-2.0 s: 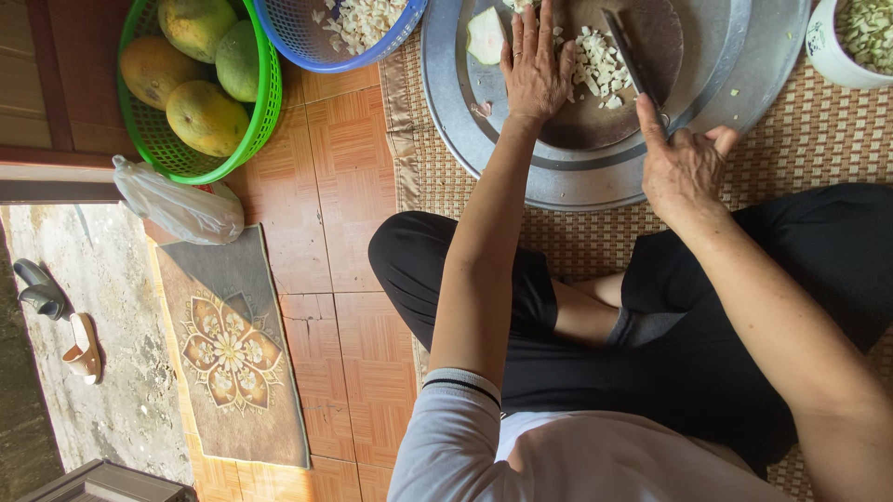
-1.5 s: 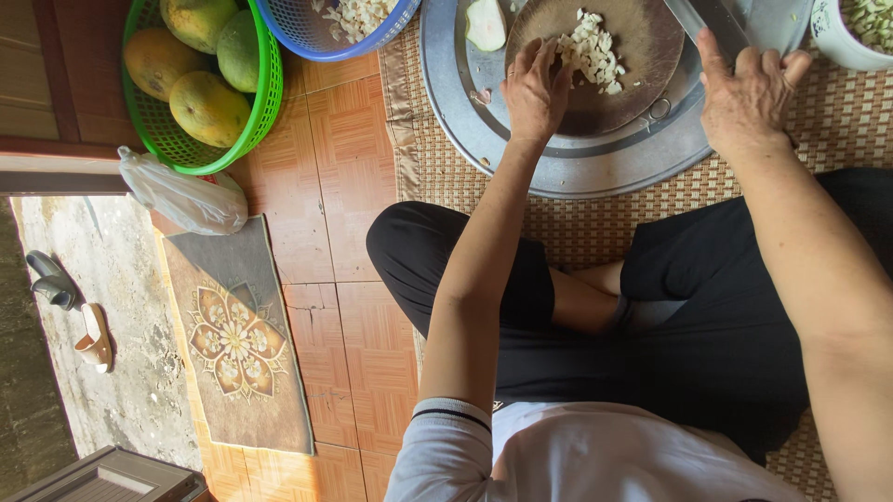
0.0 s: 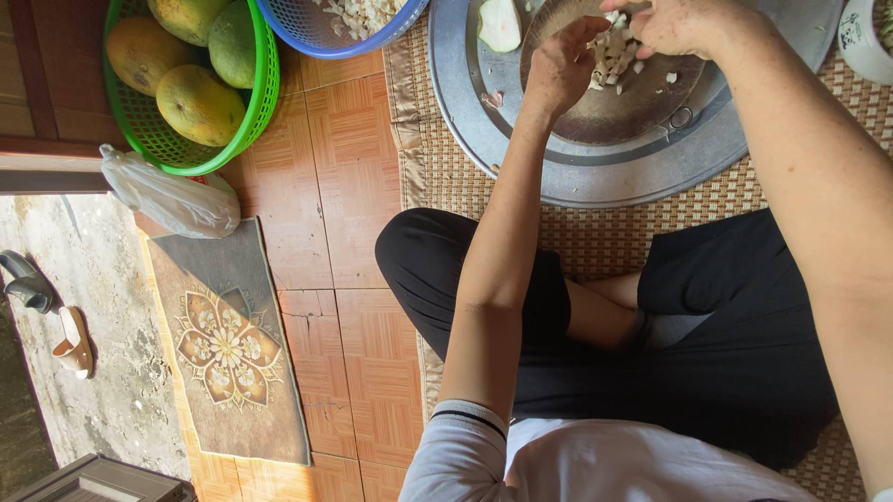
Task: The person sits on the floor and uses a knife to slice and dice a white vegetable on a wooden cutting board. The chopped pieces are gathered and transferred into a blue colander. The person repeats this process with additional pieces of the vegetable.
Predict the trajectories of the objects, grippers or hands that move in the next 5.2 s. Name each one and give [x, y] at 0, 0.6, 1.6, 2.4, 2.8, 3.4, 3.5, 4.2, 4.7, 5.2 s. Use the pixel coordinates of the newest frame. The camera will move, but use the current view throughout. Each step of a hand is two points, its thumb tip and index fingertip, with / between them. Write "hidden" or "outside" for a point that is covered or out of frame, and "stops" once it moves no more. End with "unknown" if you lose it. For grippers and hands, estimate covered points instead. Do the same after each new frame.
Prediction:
cleaver with wooden handle: hidden [739, 57] [661, 82] [481, 23] outside [629, 32] [667, 42] [671, 62] [685, 70] [685, 70]
pile of diced white pieces: [611, 52] [602, 49] [624, 50] outside outside outside stops
left hand: [594, 39]/[608, 11] [680, 96]/[700, 59] [662, 35]/outside outside outside outside [559, 24]/outside [652, 92]/[639, 33] [654, 87]/[636, 29] [648, 84]/[628, 34]
right hand: [632, 20]/[616, 12] [722, 93]/[749, 59] [667, 111]/[678, 75] [508, 35]/outside outside [666, 75]/[646, 59] [686, 83]/[667, 69] [691, 65]/[710, 18] outside outside

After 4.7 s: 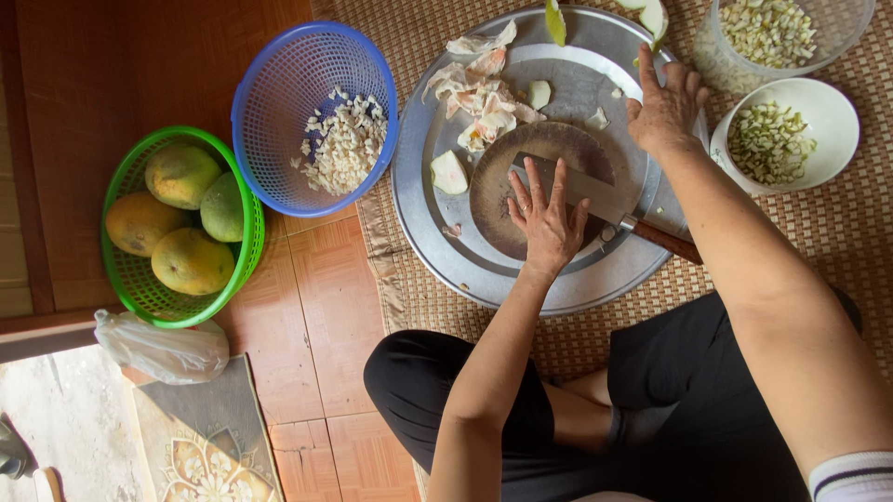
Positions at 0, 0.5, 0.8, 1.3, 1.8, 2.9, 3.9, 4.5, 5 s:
cleaver with wooden handle: [603, 202] [603, 202] [603, 202] [603, 202] [603, 202] [560, 222] [565, 220] [551, 236] [520, 216]
long white strip with green rind: [650, 17] [660, 35] [659, 44] [581, 142] [546, 155] [517, 166] [509, 198] [500, 207] [500, 213]
left hand: [587, 203]/[561, 162] [582, 200]/[556, 165] [578, 191]/[561, 164] [546, 161]/[569, 173] [545, 186]/[536, 167] [496, 194]/[495, 176] [503, 186]/[494, 169] [507, 209]/[497, 197] [513, 211]/[493, 200]
right hand: [626, 103]/[644, 38] [639, 87]/[648, 62] [647, 101]/[650, 78] [558, 219]/[555, 204] [597, 229]/[591, 207] [599, 249]/[581, 217] [597, 248]/[583, 215] [602, 260]/[570, 229] [559, 236]/[541, 208]

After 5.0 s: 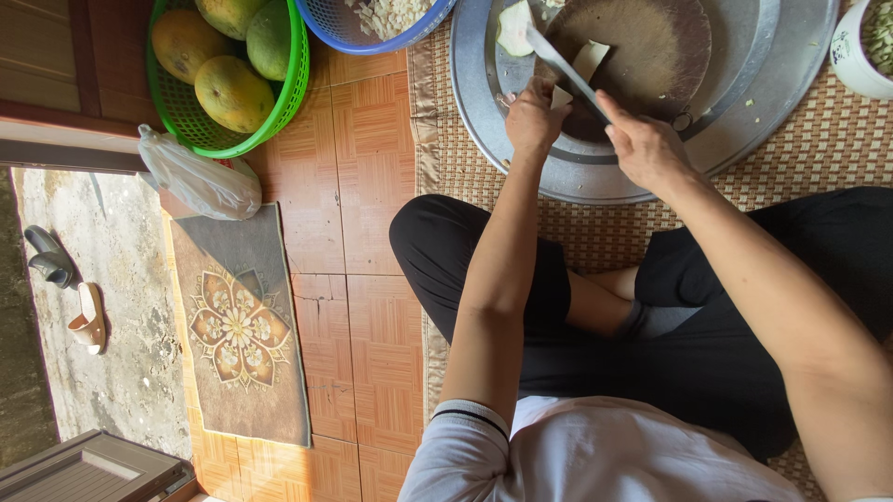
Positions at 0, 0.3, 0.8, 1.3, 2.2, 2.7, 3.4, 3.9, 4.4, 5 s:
cleaver with wooden handle: [586, 89] [736, 77] [639, 82] [599, 107] [568, 77] [625, 100] [565, 79] [615, 124] [648, 108] [611, 127]
long white strip with green rind: [560, 96] [601, 56] [586, 61] [564, 82] [564, 71] [567, 79] [562, 79] [565, 81] stops
angular white vegetable piece: [590, 60] [590, 60] [638, 39] stops
thin white vegetable slice: hidden hidden hidden hidden hidden hidden hidden [576, 78] [617, 53] [616, 55]
left hand: [573, 99]/[554, 83] [619, 49]/[597, 37] [591, 60]/[596, 34] [575, 85]/[562, 63] [565, 96]/[566, 83] [568, 88]/[566, 70] [569, 99]/[567, 88] [575, 92]/[566, 73] [566, 69]/[569, 60] [563, 69]/[556, 59]
right hand: [617, 131]/[607, 96] [714, 116]/[741, 71] [653, 146]/[656, 98] [623, 163]/[617, 120] [606, 146]/[583, 91] [657, 169]/[632, 117] [611, 147]/[581, 94] [661, 184]/[638, 131] [668, 170]/[666, 119] [647, 188]/[629, 140]

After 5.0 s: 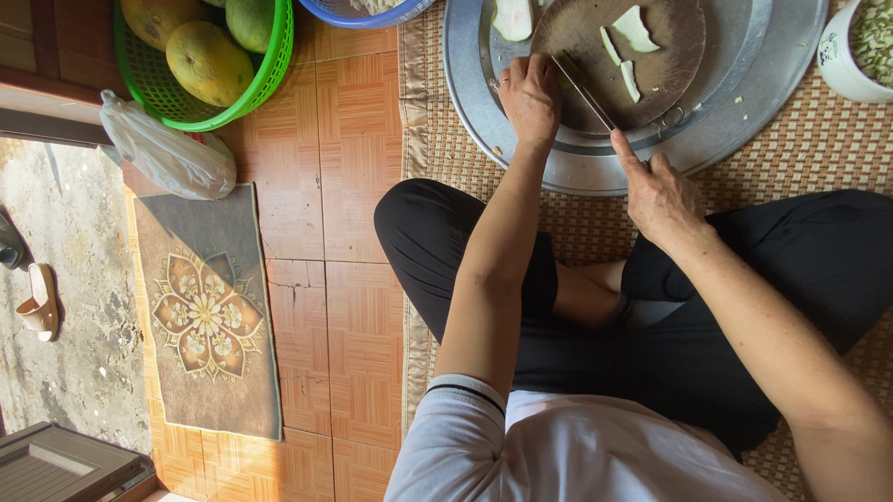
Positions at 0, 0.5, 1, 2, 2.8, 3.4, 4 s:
cleaver with wooden handle: [603, 117] [603, 109] [564, 67] [618, 97] [601, 120] [567, 77] [616, 105]
left hand: [556, 58]/[549, 47] [562, 81]/[563, 64] [561, 87]/[561, 72] [562, 49]/[553, 41] [567, 93]/[566, 78] [563, 101]/[564, 84] [575, 84]/[564, 74]
right hand: [633, 183]/[618, 133] [639, 175]/[618, 124] [607, 140]/[583, 84] [633, 159]/[633, 110] [649, 180]/[621, 137] [612, 138]/[584, 95] [656, 160]/[632, 123]

